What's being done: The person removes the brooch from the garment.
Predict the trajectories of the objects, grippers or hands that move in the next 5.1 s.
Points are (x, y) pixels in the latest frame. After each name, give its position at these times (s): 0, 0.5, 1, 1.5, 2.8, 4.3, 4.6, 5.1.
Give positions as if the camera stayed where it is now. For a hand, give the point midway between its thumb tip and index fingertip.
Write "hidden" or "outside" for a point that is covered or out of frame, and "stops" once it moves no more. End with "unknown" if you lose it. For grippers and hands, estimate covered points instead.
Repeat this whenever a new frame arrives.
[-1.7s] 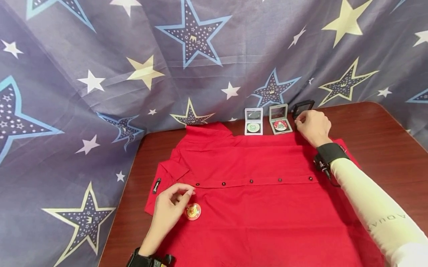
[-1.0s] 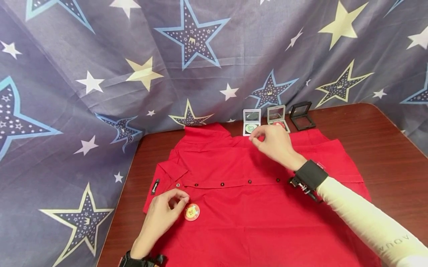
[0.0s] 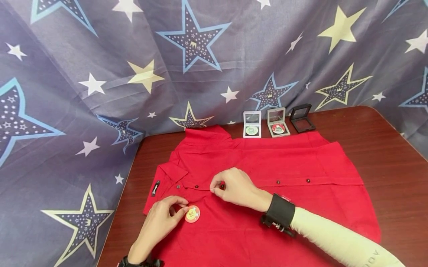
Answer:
round red and yellow brooch: (192, 214) (192, 214) (192, 214) (191, 216) (191, 216) (193, 221) stops
left hand: (180, 206) (181, 210) (181, 211) (178, 213) (181, 218) (183, 222) stops
right hand: (205, 188) (198, 201) (196, 204) (190, 210) (190, 211) (193, 221) stops

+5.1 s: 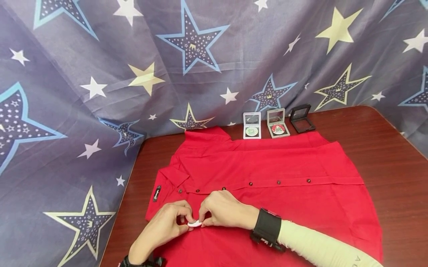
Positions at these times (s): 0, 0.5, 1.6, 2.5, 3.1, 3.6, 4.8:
round red and yellow brooch: (195, 224) (193, 221) (193, 217) (192, 219) (190, 224) (193, 219) (209, 198)
left hand: (184, 224) (183, 222) (178, 221) (177, 218) (178, 217) (178, 213) (196, 201)
right hand: (193, 223) (192, 222) (190, 209) (192, 211) (190, 216) (192, 211) (207, 192)

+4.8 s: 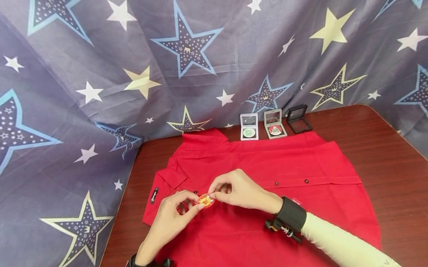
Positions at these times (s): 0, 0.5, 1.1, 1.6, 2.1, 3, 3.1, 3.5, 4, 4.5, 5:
round red and yellow brooch: (206, 200) (208, 198) (211, 199) (215, 202) (216, 199) (218, 196) (218, 196) (217, 197) (219, 196) (221, 198) (220, 199)
left hand: (193, 204) (195, 202) (197, 201) (200, 203) (200, 201) (203, 201) (203, 201) (202, 201) (203, 199) (206, 200) (206, 201)
right hand: (204, 195) (206, 196) (208, 190) (210, 195) (211, 191) (214, 187) (214, 188) (214, 191) (214, 191) (215, 195) (214, 195)

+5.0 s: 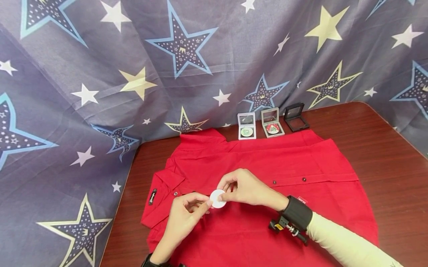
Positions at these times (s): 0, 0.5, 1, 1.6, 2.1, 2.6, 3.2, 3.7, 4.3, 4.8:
round red and yellow brooch: (218, 199) (218, 199) (218, 199) (217, 195) (217, 196) (222, 197) (223, 190) (221, 188) (221, 189) (226, 195)
left hand: (204, 202) (204, 202) (203, 202) (202, 199) (203, 199) (206, 200) (207, 199) (209, 196) (207, 192) (212, 193)
right hand: (212, 196) (211, 197) (212, 195) (217, 189) (216, 189) (218, 190) (220, 182) (219, 181) (222, 180) (223, 186)

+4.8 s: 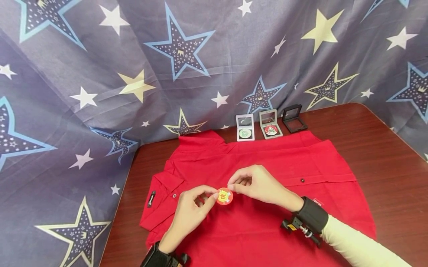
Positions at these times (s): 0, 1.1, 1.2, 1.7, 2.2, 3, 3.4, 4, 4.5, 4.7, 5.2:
round red and yellow brooch: (224, 196) (229, 187) (229, 188) (231, 189) (251, 155) (291, 122) stops
left hand: (211, 194) (215, 191) (216, 191) (217, 189) (211, 190) (203, 195) stops
right hand: (222, 187) (228, 184) (227, 185) (229, 185) (249, 155) (288, 123) (290, 122) (292, 121) stops

